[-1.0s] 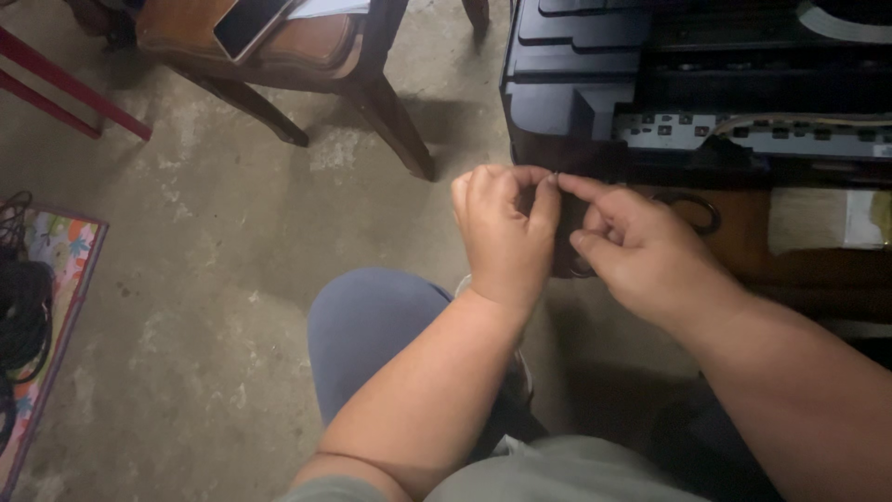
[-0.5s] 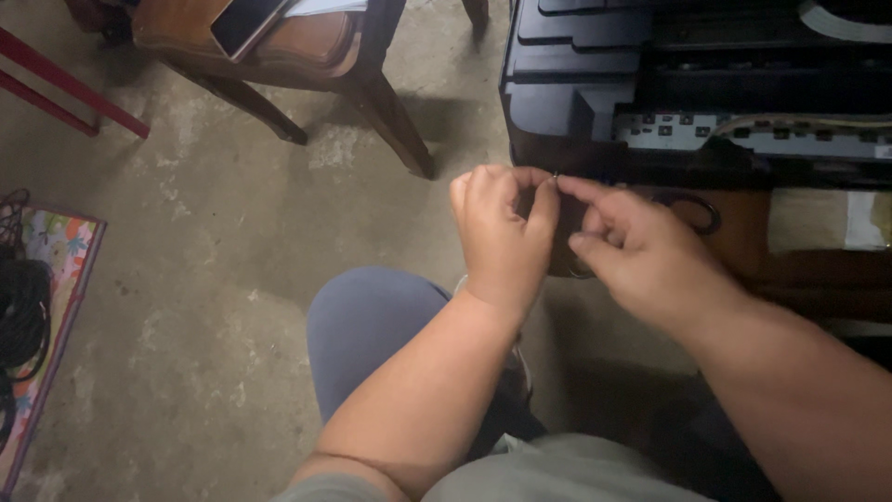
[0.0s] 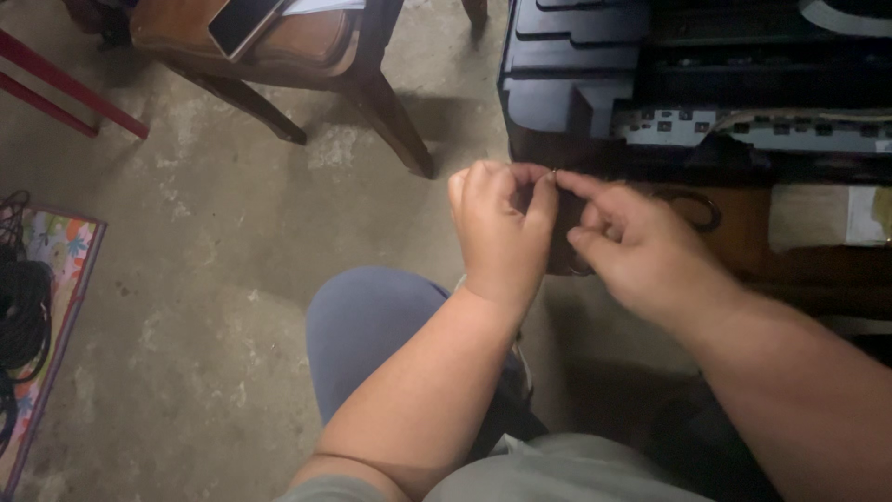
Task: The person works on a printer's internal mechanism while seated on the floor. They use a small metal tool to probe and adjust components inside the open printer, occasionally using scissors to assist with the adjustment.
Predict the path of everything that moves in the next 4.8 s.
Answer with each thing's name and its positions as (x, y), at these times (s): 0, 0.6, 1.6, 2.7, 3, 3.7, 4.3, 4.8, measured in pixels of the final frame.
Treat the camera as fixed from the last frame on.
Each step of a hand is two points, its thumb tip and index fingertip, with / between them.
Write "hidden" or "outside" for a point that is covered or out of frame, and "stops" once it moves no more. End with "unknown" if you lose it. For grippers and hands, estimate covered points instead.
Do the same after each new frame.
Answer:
right hand: (573, 241)/(565, 182) (575, 239)/(558, 180) (598, 226)/(564, 179) (568, 253)/(560, 181) (567, 254)/(554, 181) (564, 254)/(558, 178) (585, 248)/(564, 171) (571, 249)/(561, 178)

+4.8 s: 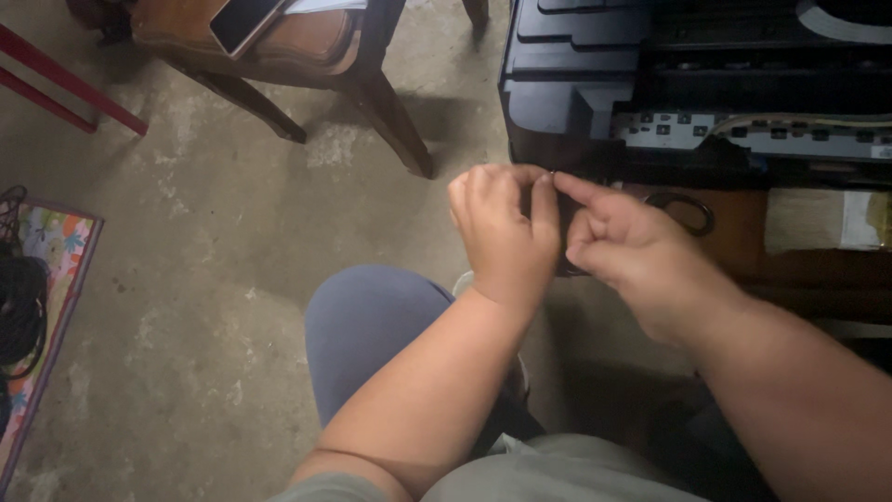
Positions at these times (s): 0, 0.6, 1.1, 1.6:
left hand: (547, 180)/(542, 180) (550, 185)/(548, 176) (551, 185)/(548, 183) (554, 197)/(550, 191)
right hand: (570, 249)/(560, 178) (590, 230)/(567, 178) (593, 228)/(569, 179) (593, 254)/(570, 196)

